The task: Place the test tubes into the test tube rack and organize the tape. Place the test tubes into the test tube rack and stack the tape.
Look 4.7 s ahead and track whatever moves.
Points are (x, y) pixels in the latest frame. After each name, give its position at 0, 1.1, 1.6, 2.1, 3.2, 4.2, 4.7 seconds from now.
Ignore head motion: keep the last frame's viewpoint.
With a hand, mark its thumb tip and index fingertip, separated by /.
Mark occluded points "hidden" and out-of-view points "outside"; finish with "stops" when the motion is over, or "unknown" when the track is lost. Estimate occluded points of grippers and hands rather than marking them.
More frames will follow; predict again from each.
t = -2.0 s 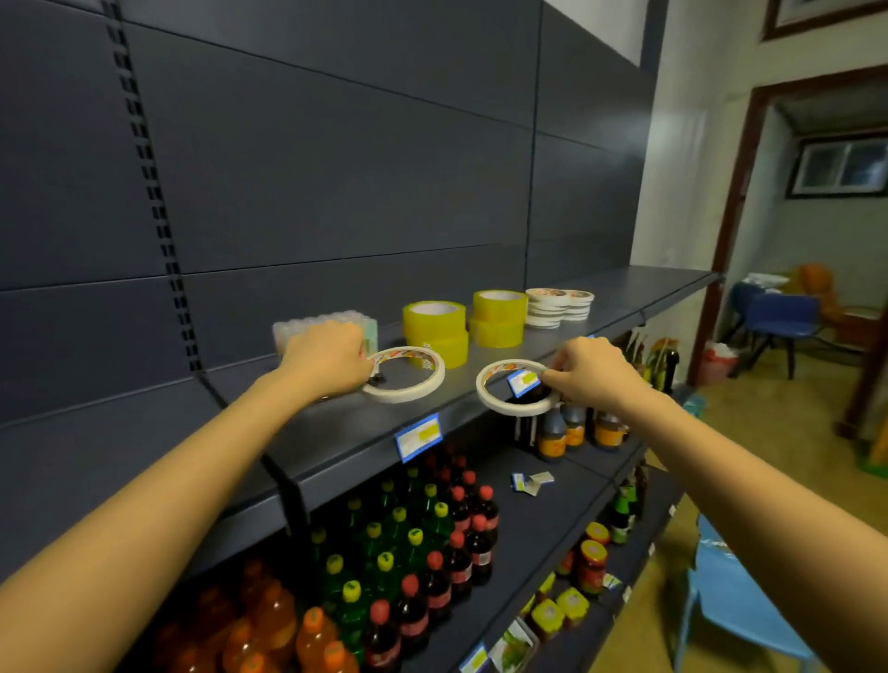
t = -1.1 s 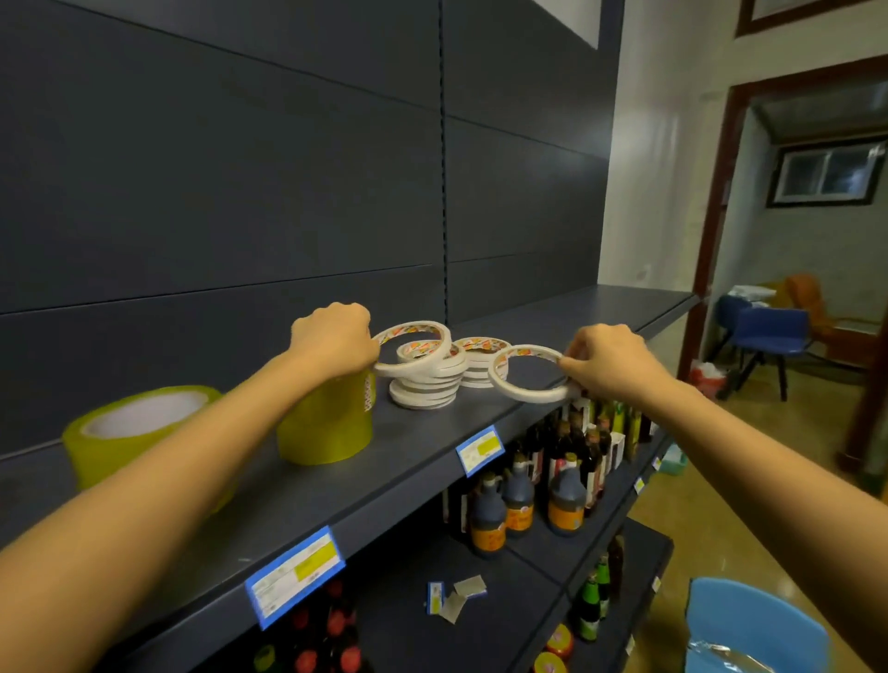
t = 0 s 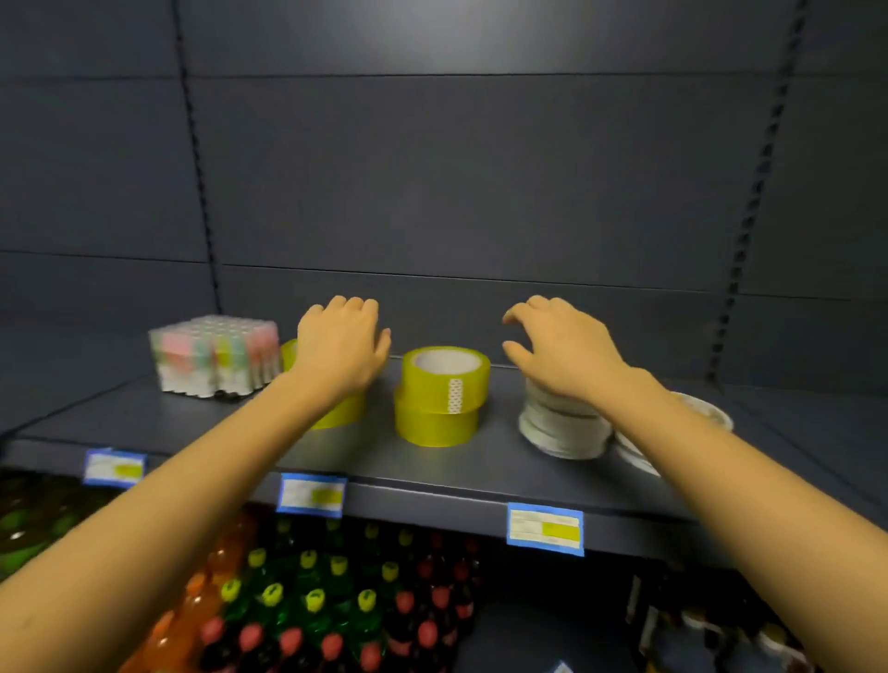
left hand: (387, 321)/(364, 319) outside outside outside outside outside outside
right hand: (504, 333)/(504, 304) outside outside outside outside outside outside

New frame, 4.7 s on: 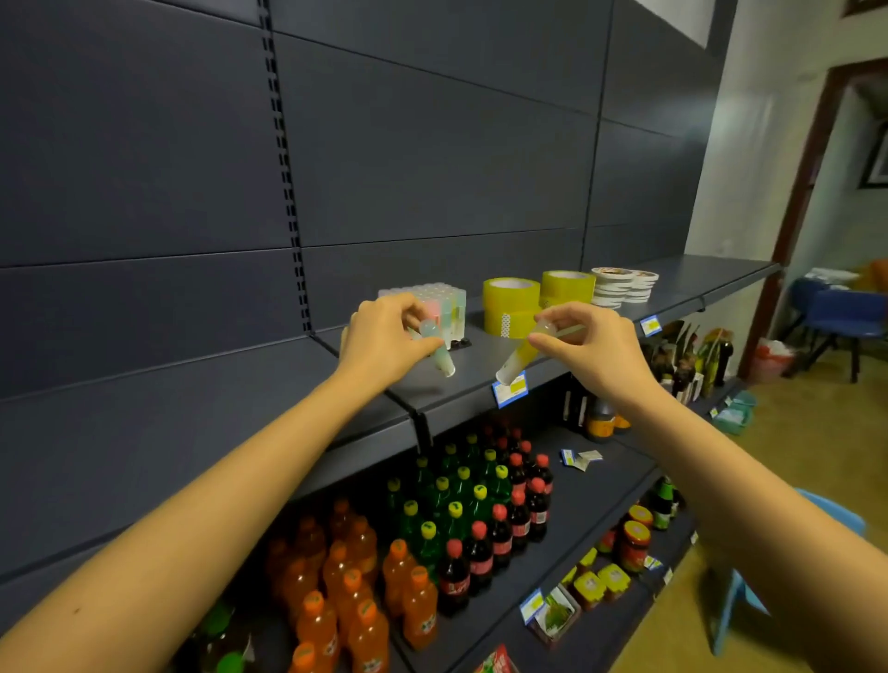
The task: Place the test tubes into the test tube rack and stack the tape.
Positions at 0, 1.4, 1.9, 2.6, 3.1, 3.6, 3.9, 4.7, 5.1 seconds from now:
blue test tube: (438, 350) (465, 307) (465, 316) hidden hidden hidden hidden hidden hidden
yellow test tube: (520, 357) (478, 311) (475, 316) hidden hidden hidden hidden hidden hidden
left hand: (440, 338)/(429, 322) (468, 292)/(453, 285) (402, 314)/(387, 311) (16, 546)/outside unknown
right hand: (528, 331)/(532, 319) (472, 300)/(474, 290) (463, 274)/(453, 277) (180, 426)/(139, 413) outside outside outside outside outside

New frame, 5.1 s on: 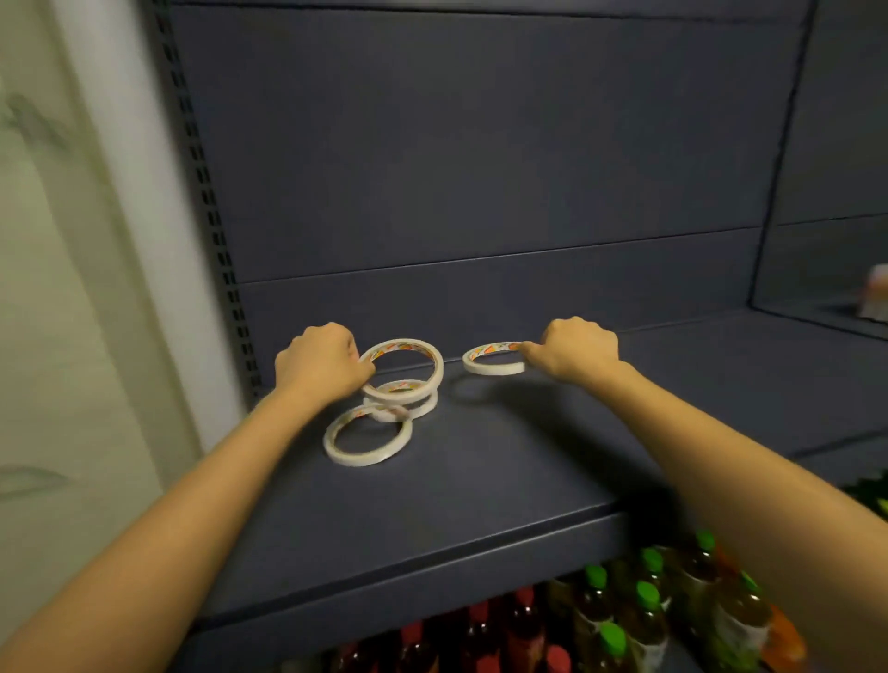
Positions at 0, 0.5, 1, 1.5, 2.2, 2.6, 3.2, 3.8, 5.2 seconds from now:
thin white tape roll: (401, 370) (672, 366) outside outside outside outside outside outside outside
thin white tape roll: (498, 358) (815, 377) outside outside outside outside outside outside outside
left hand: (365, 360)/(356, 367) (641, 349)/(628, 356) outside outside outside outside outside outside (840, 445)/(807, 493)
right hand: (521, 338)/(550, 354) (851, 356)/(886, 387) outside outside outside outside outside outside (742, 365)/(698, 353)

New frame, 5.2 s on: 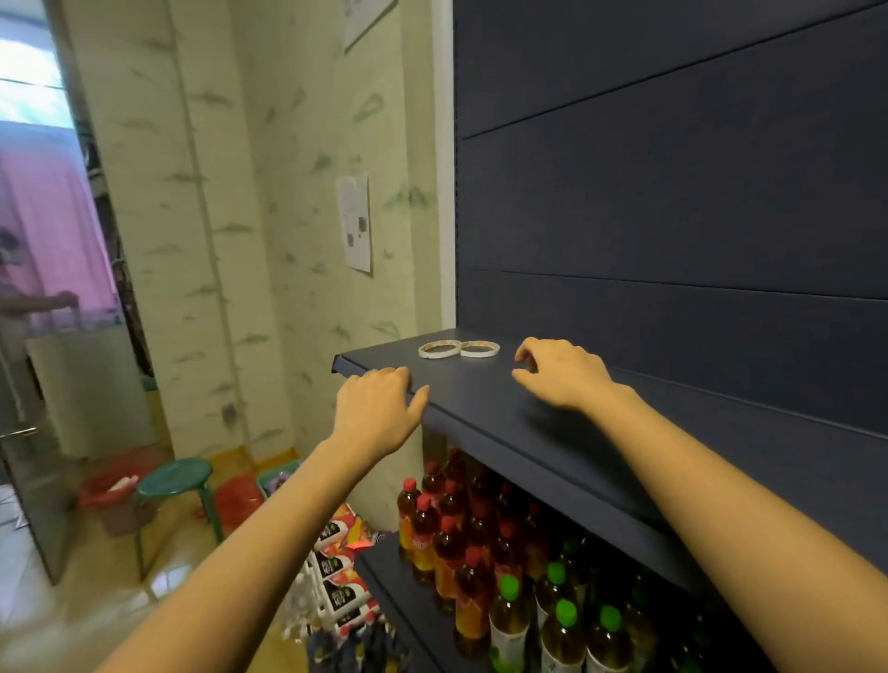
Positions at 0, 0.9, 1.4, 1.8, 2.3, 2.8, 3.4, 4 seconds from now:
thin white tape roll: (440, 350) (443, 350) (442, 333) (497, 324) (765, 424) hidden hidden hidden
thin white tape roll: (479, 348) (479, 348) (482, 350) (542, 355) outside hidden hidden hidden
left hand: (427, 377)/(405, 386) (433, 344)/(417, 352) (426, 320)/(418, 327) (484, 310)/(470, 318) (734, 387)/(697, 394) outside unknown
right hand: (513, 364)/(516, 353) (501, 335)/(513, 333) (490, 342)/(505, 352) (554, 343)/(566, 354) outside unknown

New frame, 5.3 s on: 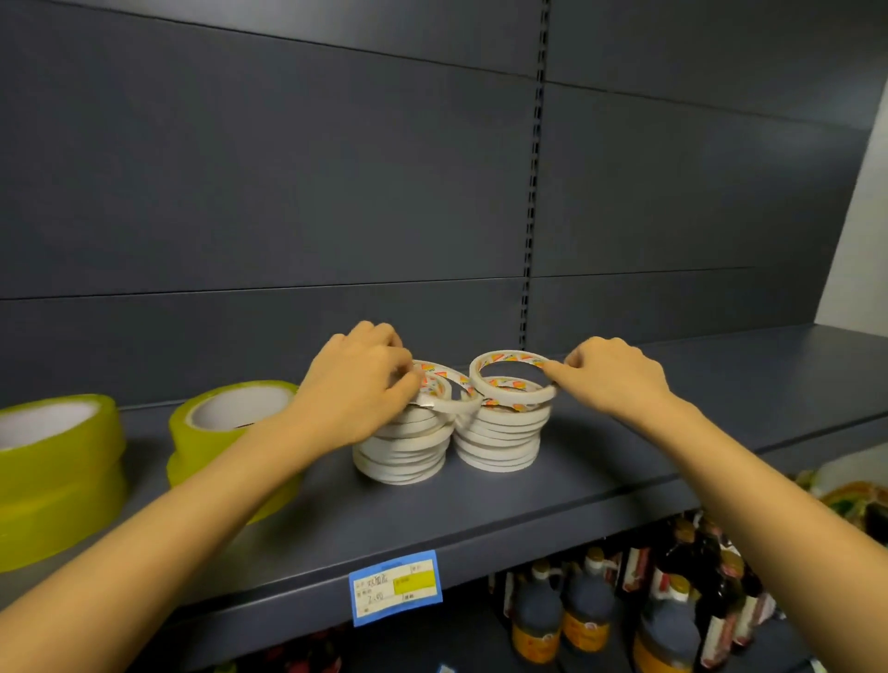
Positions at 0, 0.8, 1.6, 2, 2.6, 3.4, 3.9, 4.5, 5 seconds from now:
thin white tape roll: (441, 387) (395, 381) stops
left hand: (426, 361)/(416, 364) (410, 355)/(398, 356) (469, 364)/(516, 380) (458, 358)/(484, 382) (472, 349)/(502, 373) (451, 357)/(516, 375) (449, 357)/(500, 376) (450, 361)/(493, 377) (457, 361)/(488, 377)
right hand: (536, 350)/(565, 381) (531, 349)/(558, 379) (547, 352)/(497, 384) (541, 343)/(488, 382) (541, 342)/(486, 379) (549, 446)/(541, 413) (549, 448)/(540, 419) (553, 346)/(504, 378) (560, 346)/(523, 350)

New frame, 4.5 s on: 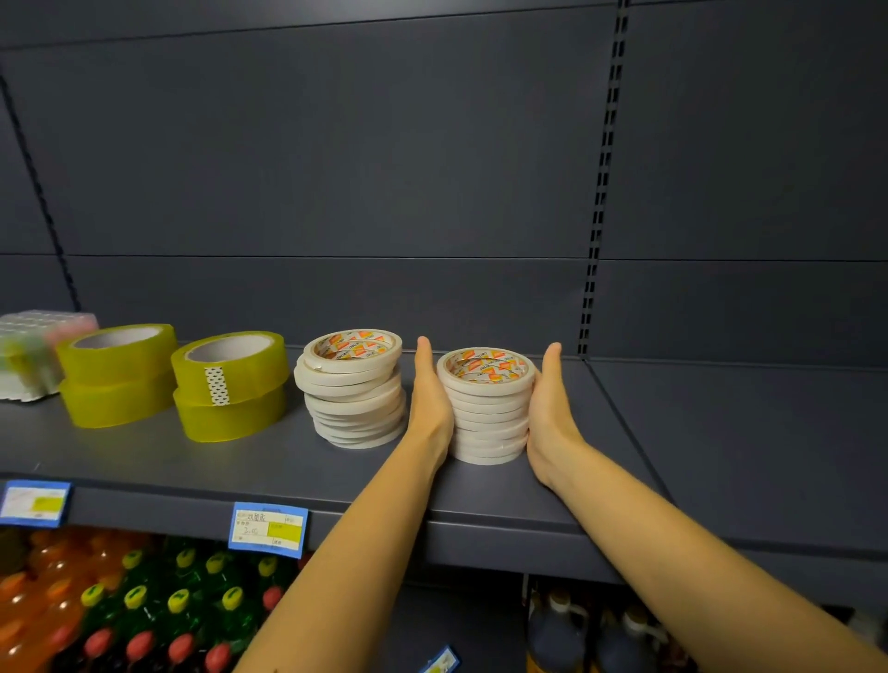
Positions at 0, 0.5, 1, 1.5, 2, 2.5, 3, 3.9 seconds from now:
left hand: (426, 339)/(483, 365) (420, 338)/(475, 364) (262, 356)/(275, 343) (305, 313)/(349, 350) (315, 319)/(362, 352) (315, 320)/(373, 347) (311, 319)/(367, 344) (305, 321)/(362, 346)
right hand: (550, 339)/(481, 366) (555, 339)/(529, 341) (305, 425)/(320, 371) (326, 414)/(348, 376) (340, 426)/(347, 379) (352, 289)/(366, 277) (416, 338)/(388, 352) (425, 347)/(402, 357)

